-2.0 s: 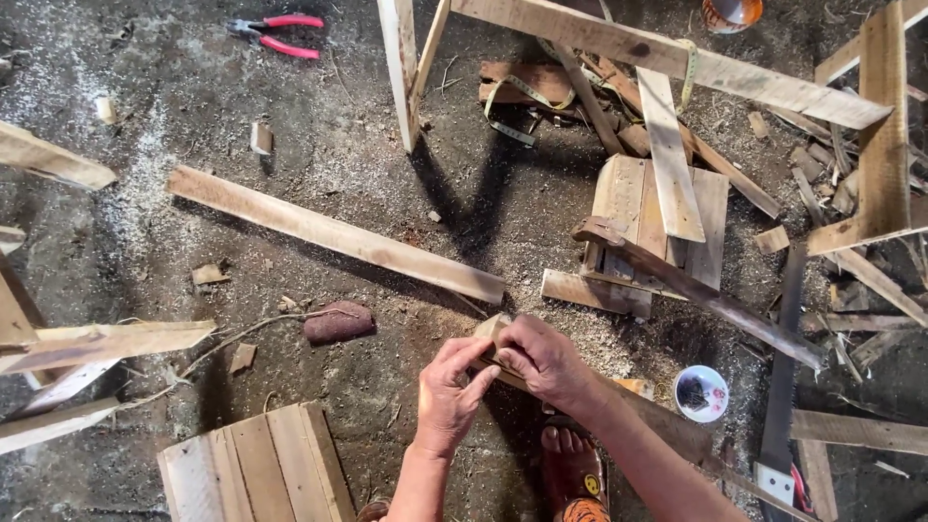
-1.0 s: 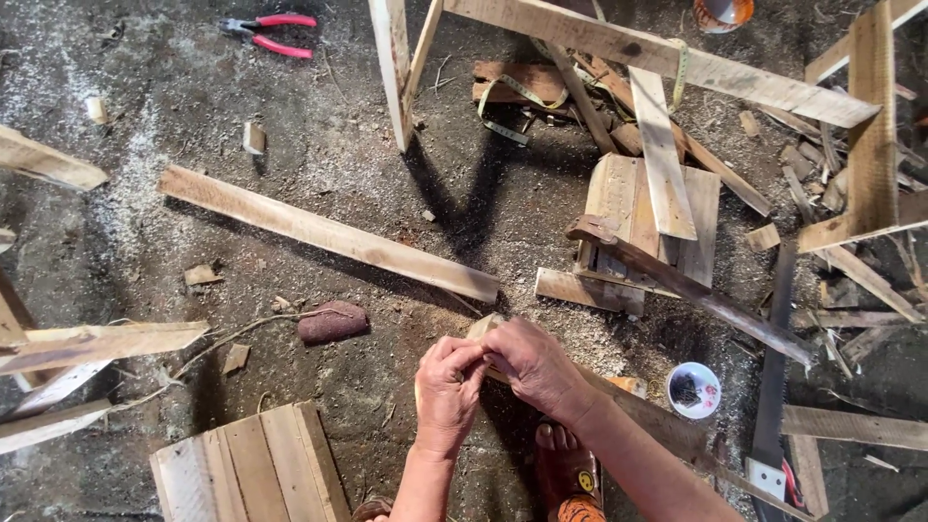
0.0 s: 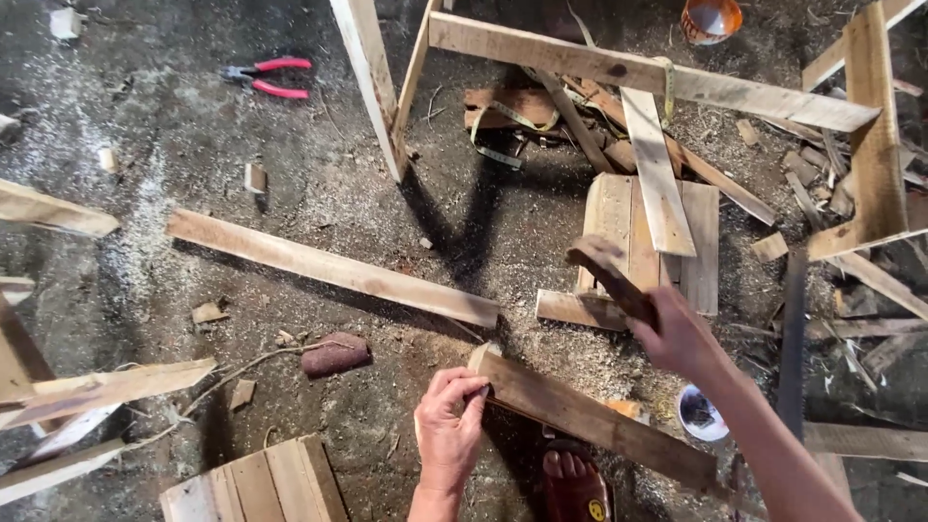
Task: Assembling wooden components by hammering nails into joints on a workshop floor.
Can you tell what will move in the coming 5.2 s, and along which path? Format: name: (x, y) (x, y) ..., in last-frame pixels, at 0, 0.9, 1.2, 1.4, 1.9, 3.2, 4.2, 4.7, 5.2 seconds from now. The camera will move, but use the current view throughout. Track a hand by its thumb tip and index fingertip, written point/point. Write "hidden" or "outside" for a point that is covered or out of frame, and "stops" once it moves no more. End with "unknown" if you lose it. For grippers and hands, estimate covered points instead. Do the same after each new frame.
claw hammer with wooden handle: (650, 316) (573, 429) (578, 433) (583, 425) (583, 438) (688, 296) (684, 235) stops
wooden plank frame piece: (594, 421) (592, 434) (593, 435) (589, 430) (586, 434) (592, 434) (562, 411) (579, 416) (590, 420)
left hand: (483, 391)/(488, 381) (485, 389)/(486, 383) (484, 387)/(487, 381) (486, 387)/(488, 381) (490, 396)/(479, 359) (489, 398)/(485, 367) (483, 397)/(477, 377) (479, 395)/(475, 377) (479, 400)/(504, 346)
right hand: (635, 333)/(644, 322) (549, 473)/(555, 387) (560, 481)/(553, 394) (565, 463)/(570, 389) (560, 478)/(564, 401) (643, 282)/(625, 265) (538, 428)/(532, 355) (538, 430)/(528, 355) (537, 430)/(523, 354)

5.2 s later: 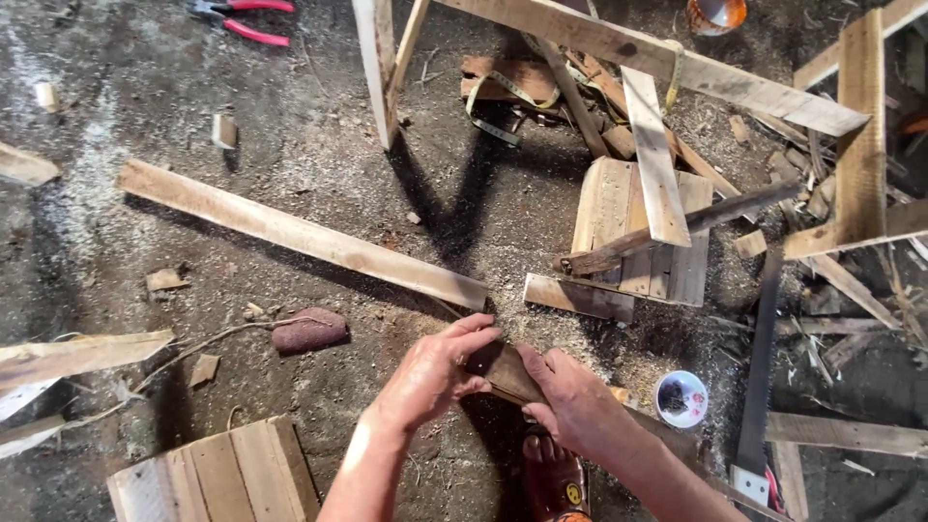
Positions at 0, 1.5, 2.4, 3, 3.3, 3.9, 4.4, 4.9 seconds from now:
claw hammer with wooden handle: (679, 228) (679, 228) (679, 228) (679, 228) (679, 228) (681, 225) (693, 320) (627, 418)
left hand: (476, 386)/(505, 330) (499, 365)/(470, 346) (485, 382)/(473, 345) (494, 384)/(458, 346) (501, 374)/(468, 345) stops
right hand: (527, 416)/(520, 339) (525, 411)/(523, 347) (529, 412)/(521, 343) (528, 414)/(525, 349) (530, 411)/(526, 357) (651, 251)/(633, 234) (668, 286)/(670, 284) (617, 468)/(606, 383)

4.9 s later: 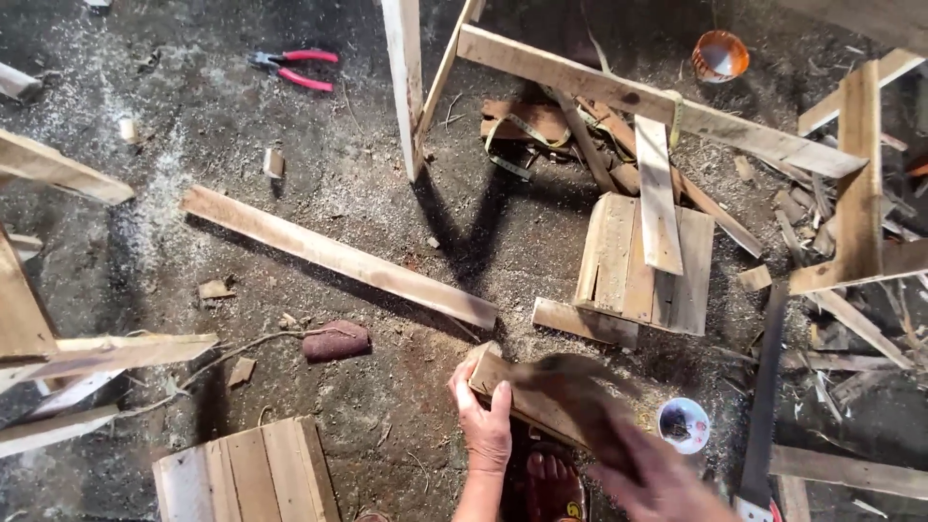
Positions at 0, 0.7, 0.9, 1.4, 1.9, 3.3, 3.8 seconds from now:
claw hammer with wooden handle: (609, 428) (564, 435) (567, 435) (580, 429) (557, 433) (575, 430) (558, 434)
right hand: (598, 472)/(593, 396) (553, 476)/(532, 385) (554, 468)/(553, 393) (563, 474)/(561, 393) (540, 471)/(518, 389) (555, 468)/(557, 388) (532, 482)/(525, 388)

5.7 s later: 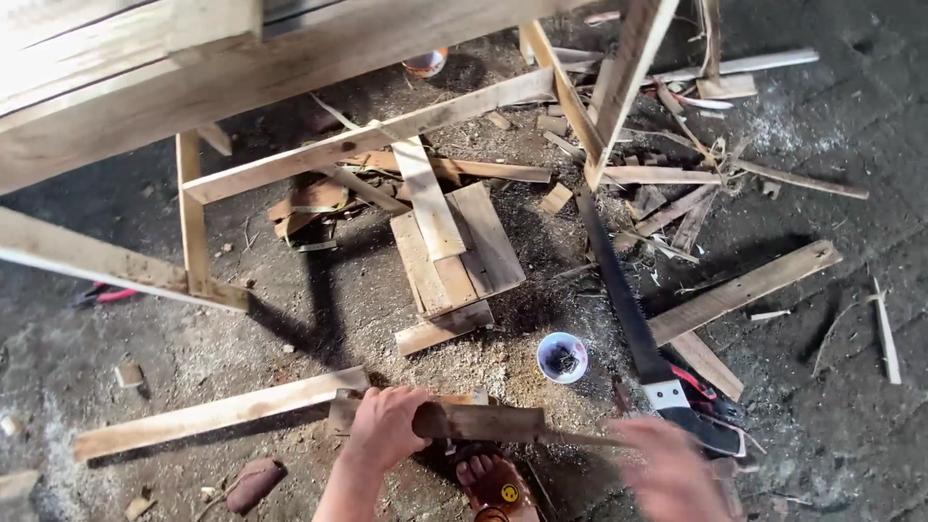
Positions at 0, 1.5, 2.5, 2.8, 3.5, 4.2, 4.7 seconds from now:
wooden plank frame piece: (464, 422) (454, 415) (453, 417) (447, 415) (432, 419) (458, 403) (452, 403)
left hand: (431, 438)/(429, 405) (484, 429)/(469, 394) (491, 431)/(463, 388) (367, 459)/(354, 404) (376, 460)/(358, 422) (467, 413)/(458, 384) (466, 413)/(455, 382)

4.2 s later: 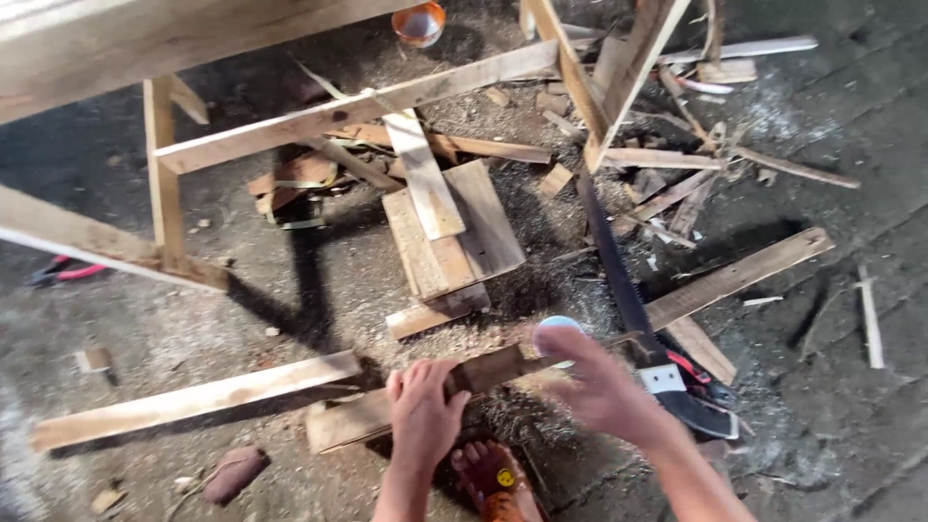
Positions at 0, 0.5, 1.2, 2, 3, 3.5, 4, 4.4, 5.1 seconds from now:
wooden plank frame piece: (457, 384) (450, 385) (441, 385) (431, 391) stops
left hand: (465, 395)/(455, 366) (464, 394)/(452, 363) (465, 392)/(453, 359) (498, 452)/(501, 438) (428, 407)/(428, 392) (472, 391)/(469, 382) (474, 392)/(474, 380) (478, 391)/(478, 383) (475, 387)/(467, 365)
right hand: (540, 387)/(522, 349) (577, 357)/(562, 341) (562, 368)/(556, 372) (501, 453)/(490, 420) (487, 396)/(464, 352) (485, 391)/(463, 358) (487, 395)/(468, 356) (484, 393)/(468, 356) (487, 401)/(466, 355)

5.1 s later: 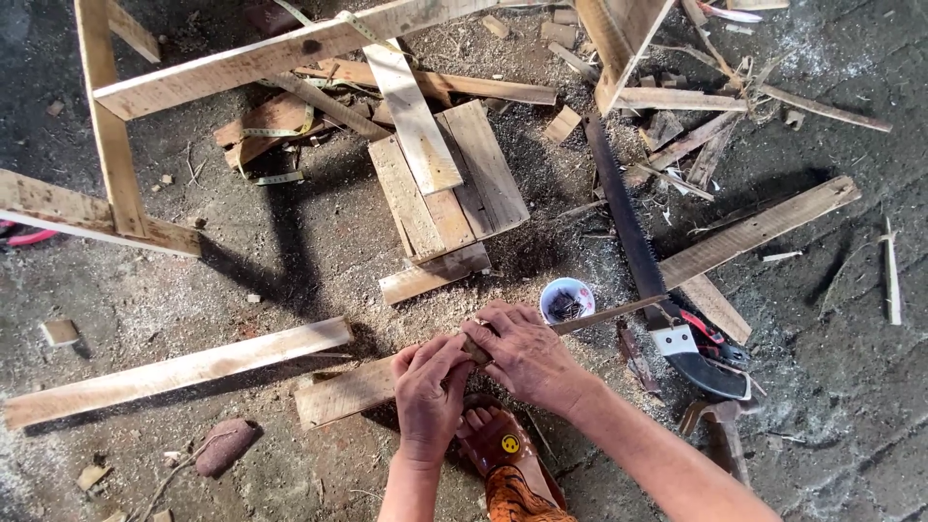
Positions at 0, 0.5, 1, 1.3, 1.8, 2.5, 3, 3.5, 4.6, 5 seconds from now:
claw hammer with wooden handle: (728, 442) (728, 442) (728, 442) (728, 442) (728, 442) (746, 501) (513, 438) (494, 434) (515, 423) (519, 411)
left hand: (473, 360)/(464, 337) (474, 363)/(431, 327) (483, 368)/(471, 356) (475, 363)/(470, 362) (473, 362)/(468, 360) (473, 359)/(471, 361) (470, 357)/(465, 369) (470, 357)/(465, 367) (473, 360)/(455, 323) (476, 360)/(473, 361)
right hand: (486, 373)/(463, 325) (477, 359)/(472, 358) (485, 356)/(471, 358) (508, 362)/(487, 353) (744, 482)/(753, 457) (704, 501)/(699, 479) (531, 429)/(525, 370) (529, 429)/(519, 363) (535, 429)/(536, 370) (537, 426)/(539, 364)

